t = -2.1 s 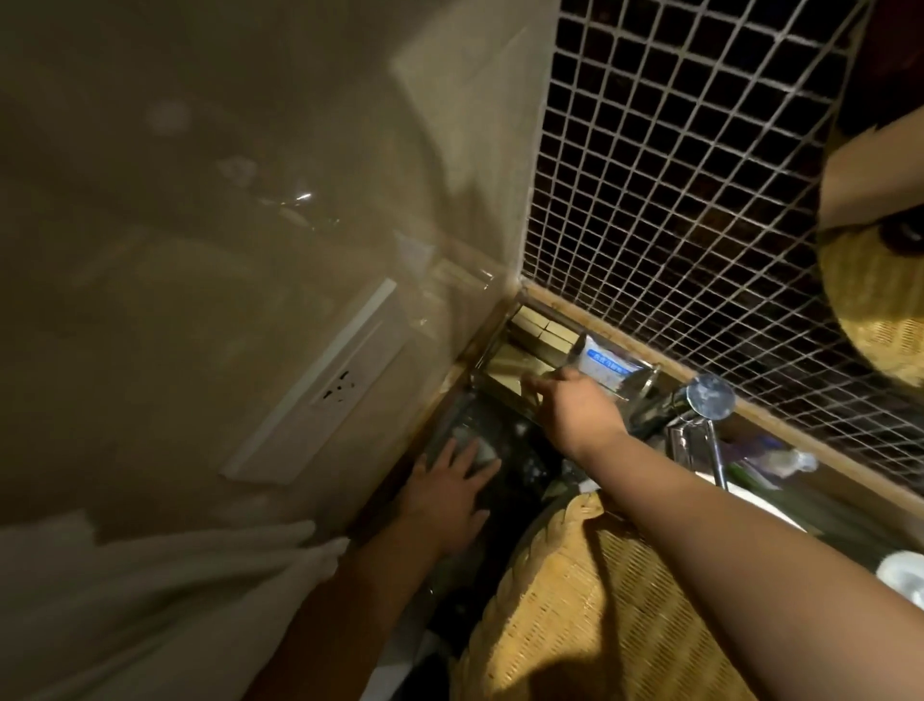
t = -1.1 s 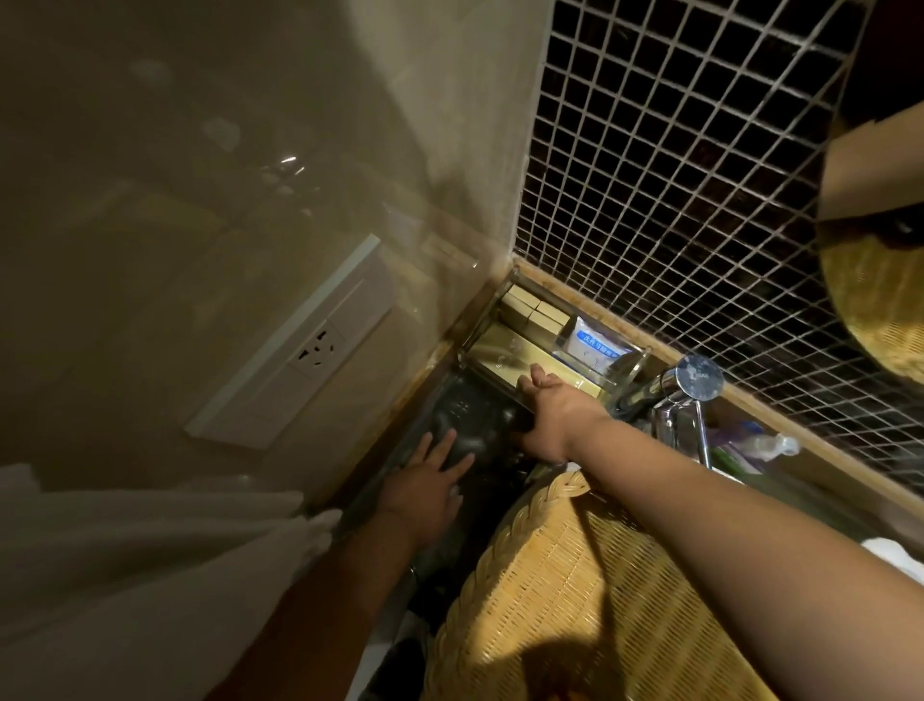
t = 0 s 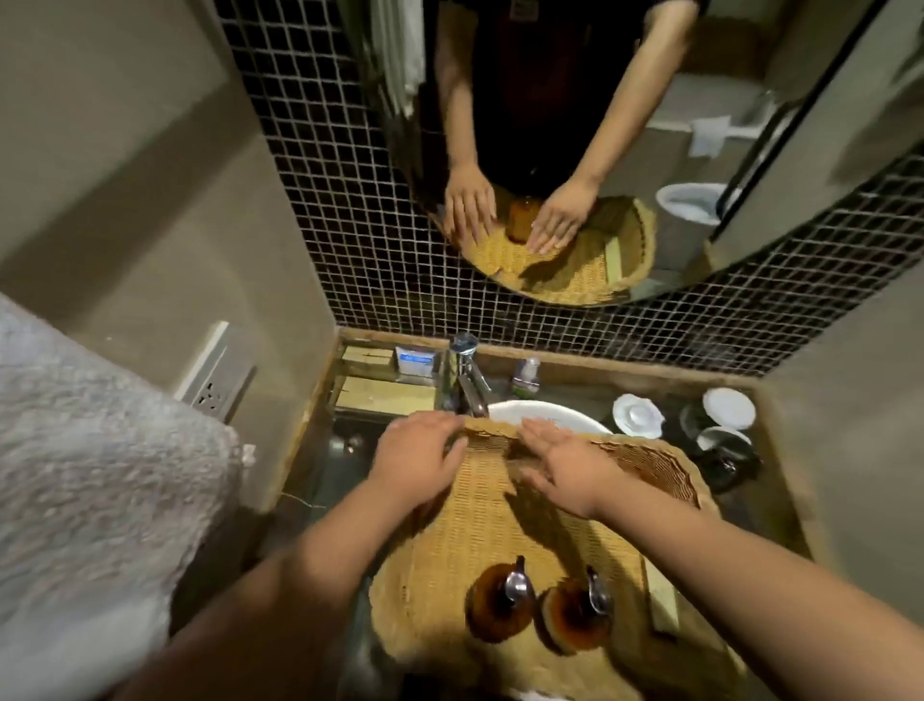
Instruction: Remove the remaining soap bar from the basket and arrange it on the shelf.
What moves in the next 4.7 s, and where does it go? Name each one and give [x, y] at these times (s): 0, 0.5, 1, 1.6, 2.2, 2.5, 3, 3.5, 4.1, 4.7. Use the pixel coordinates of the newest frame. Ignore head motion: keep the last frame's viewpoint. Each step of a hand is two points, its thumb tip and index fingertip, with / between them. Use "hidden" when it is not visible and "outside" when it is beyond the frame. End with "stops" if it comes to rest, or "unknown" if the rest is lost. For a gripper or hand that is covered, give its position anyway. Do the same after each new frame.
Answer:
long cream soap box: [661, 595] [661, 595] [654, 502] [604, 490] [561, 507] [558, 498] [428, 383] [374, 355] [363, 360] [370, 365]
left hand: [468, 437]/[468, 415] [562, 518]/[564, 489] [536, 520]/[550, 494] [544, 524]/[553, 493] [502, 538]/[516, 506] [500, 533]/[526, 488] [389, 403]/[423, 359] [356, 418]/[378, 361] [368, 434]/[381, 373] [373, 431]/[381, 373]
right hand: [521, 466]/[518, 419] [633, 579]/[645, 525] [620, 580]/[618, 510] [590, 569]/[577, 507] [562, 547]/[553, 518] [577, 539]/[554, 502] [481, 433]/[442, 385] [440, 412]/[398, 360] [424, 400]/[395, 367] [420, 391]/[402, 379]

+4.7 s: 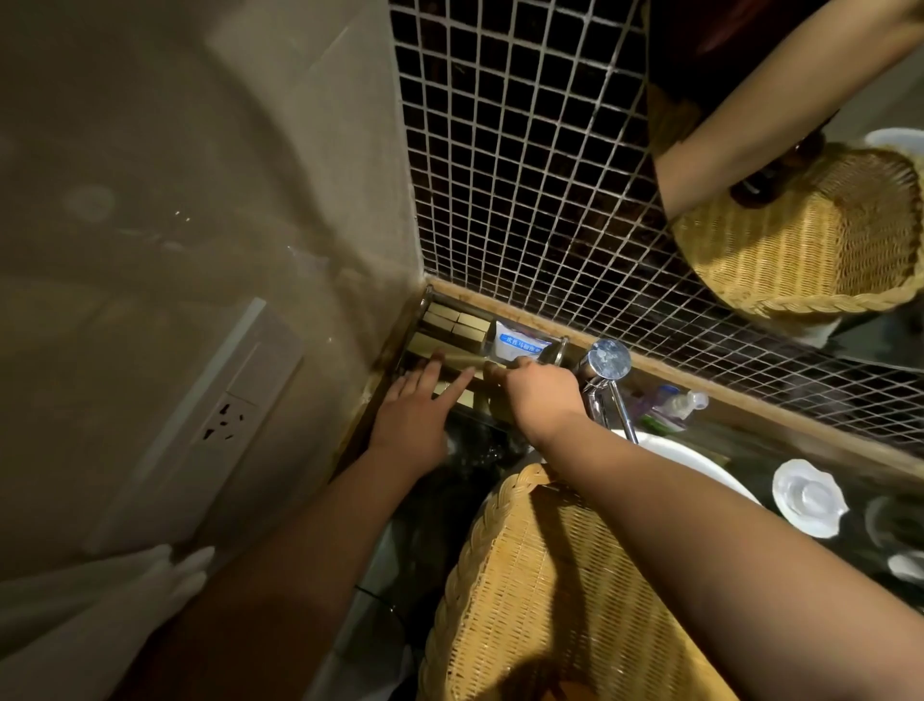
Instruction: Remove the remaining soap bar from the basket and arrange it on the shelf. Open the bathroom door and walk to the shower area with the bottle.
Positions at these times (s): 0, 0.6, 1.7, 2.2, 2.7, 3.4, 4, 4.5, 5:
long cream soap box: [465, 364] [467, 388] [466, 391] [462, 388] [456, 390] [456, 390] [456, 390] hidden hidden
left hand: [445, 430]/[470, 359] [451, 433]/[461, 365] [455, 453]/[472, 383] [447, 453]/[451, 374] [469, 444]/[460, 394] [702, 643]/[713, 560] outside unknown
right hand: [518, 398]/[495, 371] [452, 437]/[480, 376] [478, 457]/[502, 390] [458, 461]/[487, 391] [512, 474]/[517, 444] [736, 680]/[771, 604] outside unknown

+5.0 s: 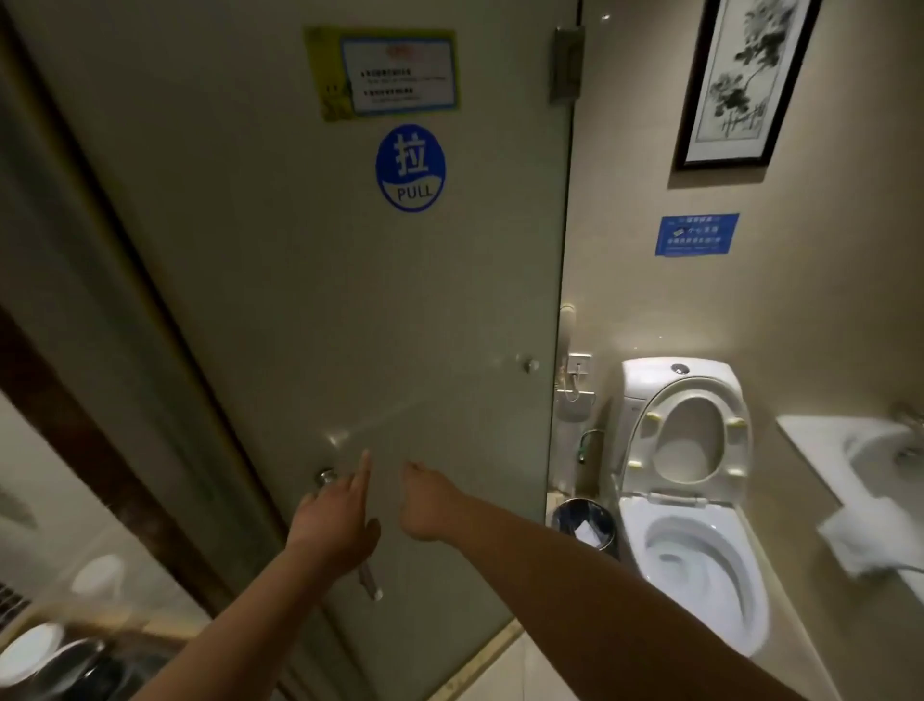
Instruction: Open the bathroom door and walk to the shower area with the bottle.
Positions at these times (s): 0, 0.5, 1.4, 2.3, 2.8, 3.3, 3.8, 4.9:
frosted glass shower door: [375, 318] [374, 338] [391, 383] [471, 468] [573, 524] [653, 490] [739, 425] [762, 379]
left hand: [379, 516]/[365, 447] [331, 521]/[331, 471] [329, 572]/[346, 489] [404, 676]/[432, 584] [519, 699]/[567, 608] [630, 699]/[715, 612] [711, 657]/[779, 583] [777, 578]/[818, 518]
right hand: [407, 503]/[411, 462] [338, 518]/[334, 486] [358, 530]/[349, 489] [459, 650]/[500, 567] outside/[594, 640] outside/[745, 668] outside/[912, 629] [837, 619]/[872, 531]

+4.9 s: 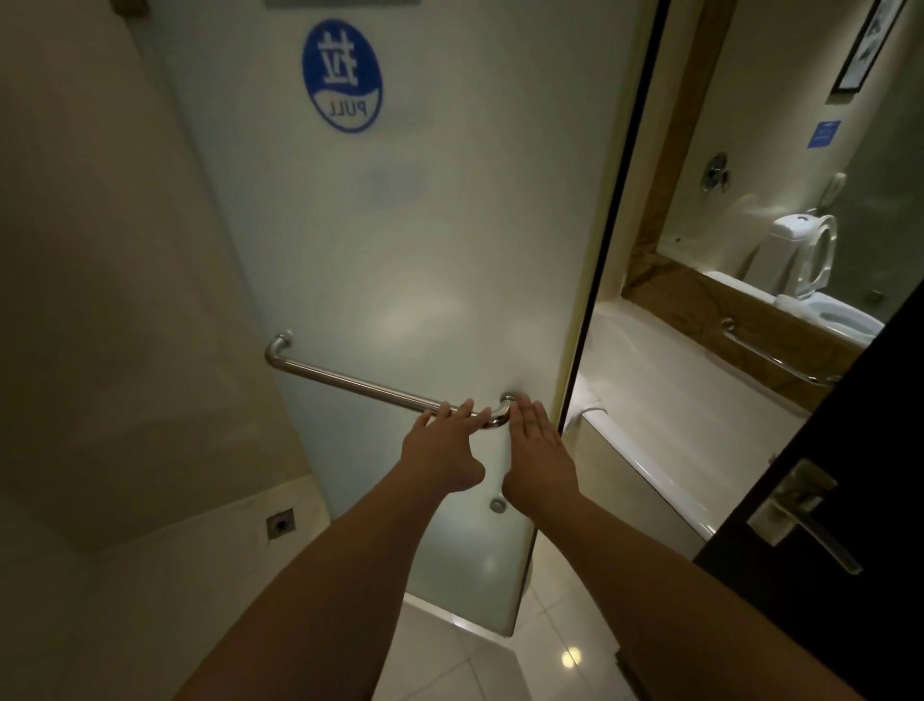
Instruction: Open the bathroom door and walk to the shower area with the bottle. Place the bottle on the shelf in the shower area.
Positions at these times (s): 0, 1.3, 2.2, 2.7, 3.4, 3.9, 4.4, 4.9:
frosted glass shower door: [411, 304] hidden hidden hidden hidden hidden [357, 293] [357, 293]
amber pump bottle with yellow label: hidden hidden hidden hidden hidden hidden outside [89, 438]
amber pump bottle with black label: hidden hidden hidden hidden hidden hidden [25, 608] [162, 416]

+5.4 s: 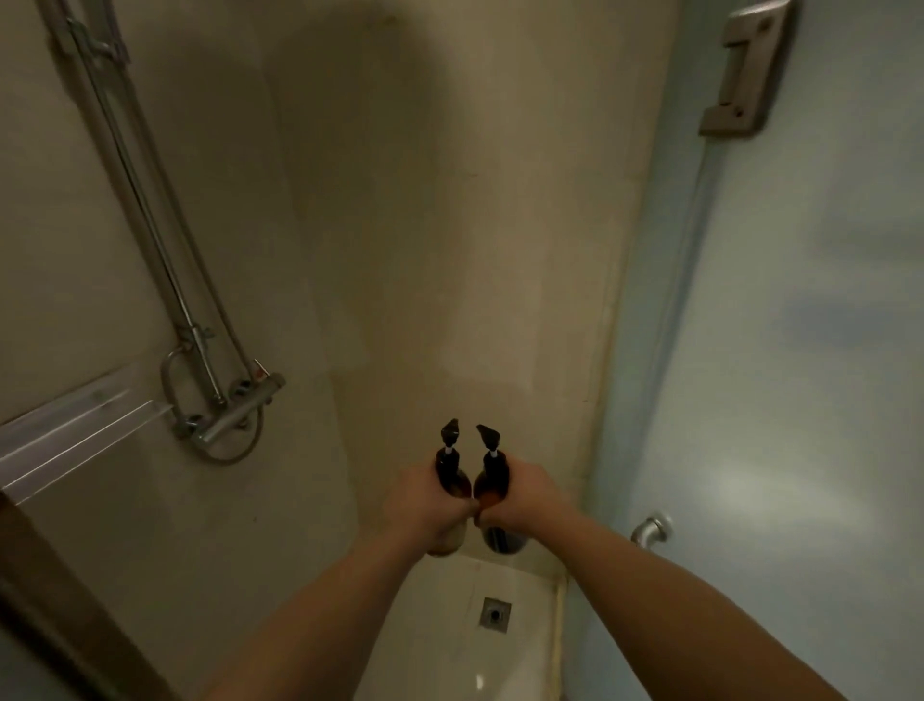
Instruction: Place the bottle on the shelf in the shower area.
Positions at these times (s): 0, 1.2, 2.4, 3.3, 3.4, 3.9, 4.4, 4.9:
amber pump bottle with yellow label: [449, 503] [262, 339] [80, 379] [67, 384] [73, 377] [65, 389] [63, 389] [52, 391]
amber pump bottle with black label: [498, 504] [293, 326] [120, 362] [113, 364] [116, 359] [110, 363] [113, 361] [104, 368]
left hand: [482, 506]/[457, 484] [286, 324]/[255, 317] [108, 360]/[66, 363] [88, 376]/[36, 366] [89, 357]/[49, 362] [52, 374]/outside [88, 388]/[55, 361] [71, 408]/[46, 359]
right hand: [473, 524]/[481, 480] [280, 338]/[273, 320] [112, 375]/[82, 348] [127, 371]/[75, 350] [116, 361]/[87, 355] [99, 354]/[73, 340] [109, 380]/[78, 350] [109, 390]/[73, 362]

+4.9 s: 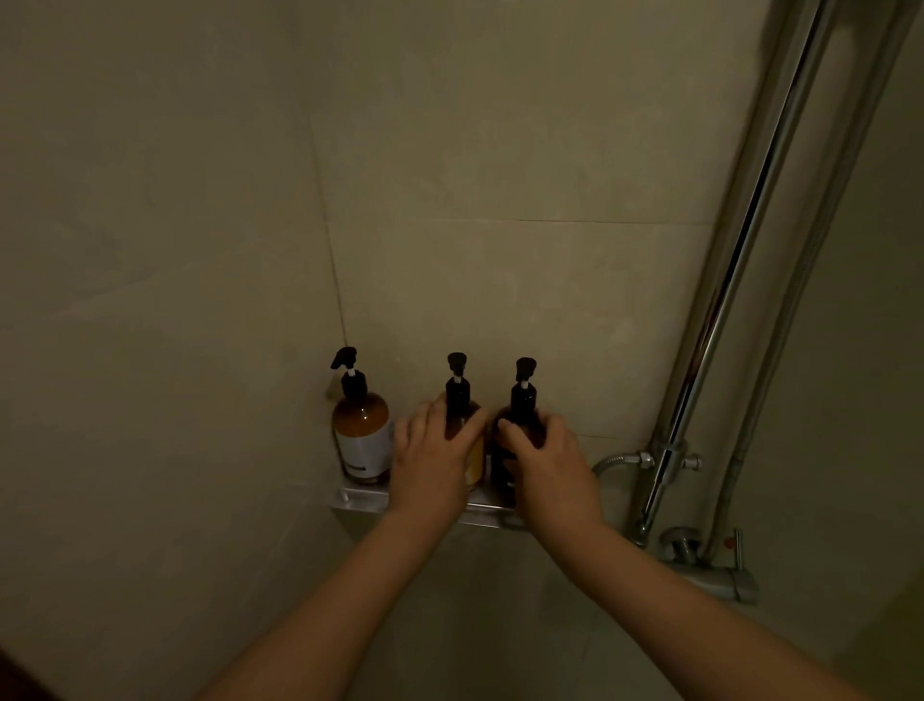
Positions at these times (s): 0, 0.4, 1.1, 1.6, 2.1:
amber pump bottle with yellow label: [461, 441] [453, 438] [445, 437] [416, 432] [414, 434]
amber pump bottle with black label: [520, 447] [514, 446] [503, 443] [470, 438] [468, 441]
left hand: [463, 466]/[481, 406] [443, 459]/[472, 407] [463, 487]/[469, 413] [431, 475]/[439, 410] [435, 469]/[445, 406]
right hand: [505, 473]/[500, 422] [506, 478]/[500, 423] [499, 497]/[491, 419] [466, 494]/[455, 413] [465, 473]/[455, 409]

